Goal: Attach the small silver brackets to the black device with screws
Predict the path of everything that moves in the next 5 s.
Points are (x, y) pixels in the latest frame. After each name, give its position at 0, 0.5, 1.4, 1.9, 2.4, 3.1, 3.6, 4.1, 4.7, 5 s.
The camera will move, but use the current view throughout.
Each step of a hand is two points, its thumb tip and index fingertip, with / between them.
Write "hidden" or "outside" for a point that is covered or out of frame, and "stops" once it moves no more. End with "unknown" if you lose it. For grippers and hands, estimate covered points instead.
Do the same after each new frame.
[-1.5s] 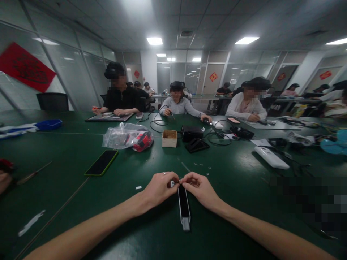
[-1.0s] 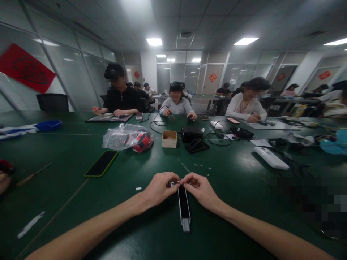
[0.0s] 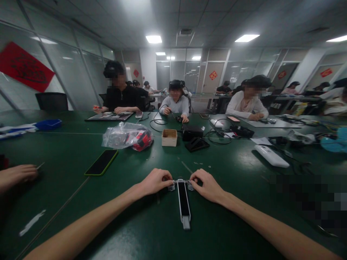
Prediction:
left hand: (173, 182)/(173, 183) (173, 185)/(173, 184) (169, 183)/(173, 184) (169, 184)/(171, 185) (167, 187)/(169, 186) (173, 184)/(172, 183) stops

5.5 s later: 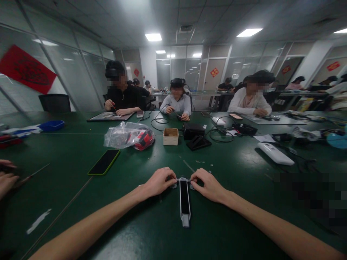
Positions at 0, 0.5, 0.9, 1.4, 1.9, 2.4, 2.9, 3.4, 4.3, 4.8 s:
right hand: (192, 182)/(192, 183) (193, 181)/(191, 182) (192, 181)/(191, 182) (207, 169)/(206, 168) (208, 173)/(206, 173) (194, 179)/(193, 180) stops

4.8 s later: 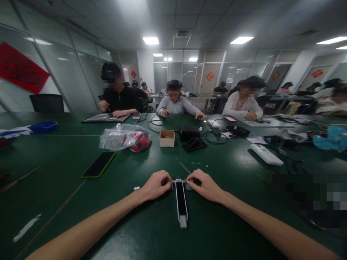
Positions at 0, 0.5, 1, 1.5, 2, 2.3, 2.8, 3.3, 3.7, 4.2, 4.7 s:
left hand: (170, 184)/(170, 185) (170, 184)/(170, 185) (170, 184)/(170, 185) (170, 184)/(170, 185) (170, 184)/(170, 185) (170, 183)/(170, 185) (169, 185)/(170, 185) (170, 184)/(170, 185) (170, 183)/(170, 185) (168, 181)/(169, 183) (178, 185)/(177, 179)
right hand: (189, 182)/(187, 183) (189, 182)/(186, 183) (189, 182)/(188, 183) (189, 181)/(187, 183) (189, 181)/(187, 183) (188, 182)/(187, 183) (188, 182)/(186, 185) (190, 179)/(187, 182) (192, 180)/(188, 182) (207, 166)/(205, 166) (181, 176)/(181, 182)

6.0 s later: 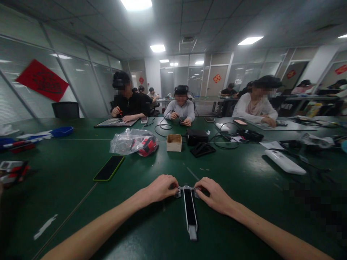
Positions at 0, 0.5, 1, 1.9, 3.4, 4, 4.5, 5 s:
left hand: (177, 190)/(178, 190) (179, 189)/(179, 190) (179, 190)/(178, 189) (180, 190)/(179, 189) (179, 188)/(178, 189) (178, 189)/(178, 184) (172, 181)/(176, 177) (175, 182)/(176, 183)

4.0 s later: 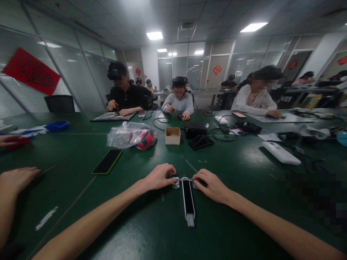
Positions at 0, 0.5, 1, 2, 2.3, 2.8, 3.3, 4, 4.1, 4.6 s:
left hand: (176, 180)/(176, 176) (171, 173)/(174, 170) (173, 174)/(174, 175) (177, 182)/(177, 180) stops

